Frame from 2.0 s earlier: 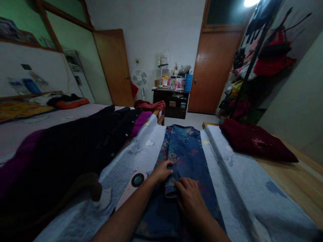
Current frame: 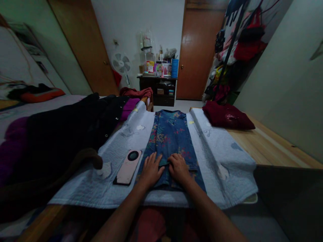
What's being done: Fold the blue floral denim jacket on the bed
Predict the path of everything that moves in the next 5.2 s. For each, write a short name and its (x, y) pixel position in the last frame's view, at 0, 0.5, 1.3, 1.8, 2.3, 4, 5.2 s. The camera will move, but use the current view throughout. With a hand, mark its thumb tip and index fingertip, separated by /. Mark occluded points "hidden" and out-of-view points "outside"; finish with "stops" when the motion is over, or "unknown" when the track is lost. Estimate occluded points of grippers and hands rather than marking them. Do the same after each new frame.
right hand: (171, 164)/(167, 161) (174, 156)/(171, 155) (176, 153)/(174, 153) (177, 152)/(177, 151) (177, 152)/(176, 152) (188, 134)/(187, 133) (208, 115)/(210, 112)

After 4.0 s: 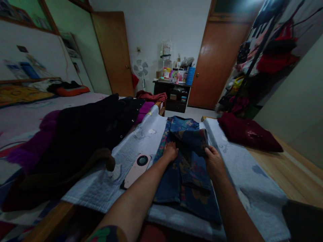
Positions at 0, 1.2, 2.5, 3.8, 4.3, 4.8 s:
blue floral denim jacket: (184, 157) (185, 154) (184, 151) stops
left hand: (178, 149)/(176, 145) (174, 137)/(174, 136) (175, 133)/(176, 134) (180, 130)/(177, 125) stops
right hand: (204, 147)/(202, 146) (225, 128)/(229, 126) (197, 128)/(197, 129) (215, 132)/(215, 130) (222, 123)/(224, 124) unknown

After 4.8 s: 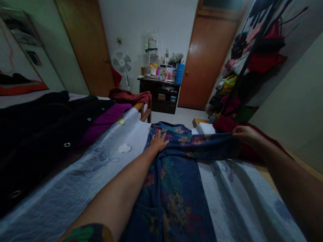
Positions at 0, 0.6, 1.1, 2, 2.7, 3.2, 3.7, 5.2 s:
blue floral denim jacket: (171, 173) (168, 184) (167, 199) (166, 192) (165, 184) (166, 177) (166, 171) (164, 171)
left hand: (169, 141)/(165, 134) (162, 156)/(159, 149) (164, 162)/(171, 168) (143, 233)/(140, 184) outside/(138, 213) (159, 150)/(164, 142) (163, 137)/(162, 134) (165, 136)/(161, 131)

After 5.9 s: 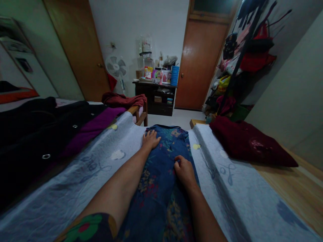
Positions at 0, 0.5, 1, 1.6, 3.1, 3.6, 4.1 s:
left hand: (160, 137)/(157, 133) (160, 137)/(157, 133) (160, 137)/(157, 132) (157, 137)/(158, 135) (156, 138)/(158, 135) (157, 137)/(158, 136) (159, 145)/(158, 141)
right hand: (177, 163)/(174, 161) (179, 160)/(178, 159) (155, 171)/(160, 157) unknown

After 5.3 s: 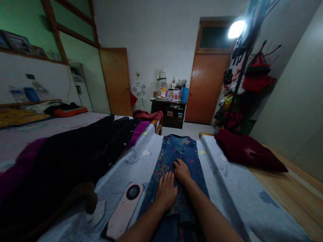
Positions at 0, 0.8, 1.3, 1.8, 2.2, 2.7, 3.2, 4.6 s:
blue floral denim jacket: (179, 176) (179, 179) (179, 180) stops
right hand: (176, 168)/(174, 163) (181, 205)/(181, 189) (181, 205)/(181, 189) (182, 206)/(181, 190) (182, 206)/(180, 191) (186, 209)/(179, 208) (180, 207)/(175, 201) (176, 212)/(178, 208)

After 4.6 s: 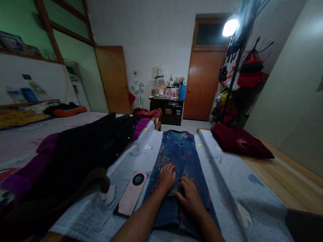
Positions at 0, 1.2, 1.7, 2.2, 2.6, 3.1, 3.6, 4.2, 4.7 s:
left hand: (174, 172)/(175, 167) (177, 177)/(179, 172) (174, 199)/(179, 187) (175, 191)/(177, 188) (172, 189)/(174, 188) (166, 188)/(171, 186) (162, 188)/(167, 182) (157, 187)/(165, 181) (157, 185)/(162, 178)
right hand: (177, 193)/(178, 189) (180, 219)/(177, 198) (186, 193)/(181, 191) (179, 189)/(175, 185) stops

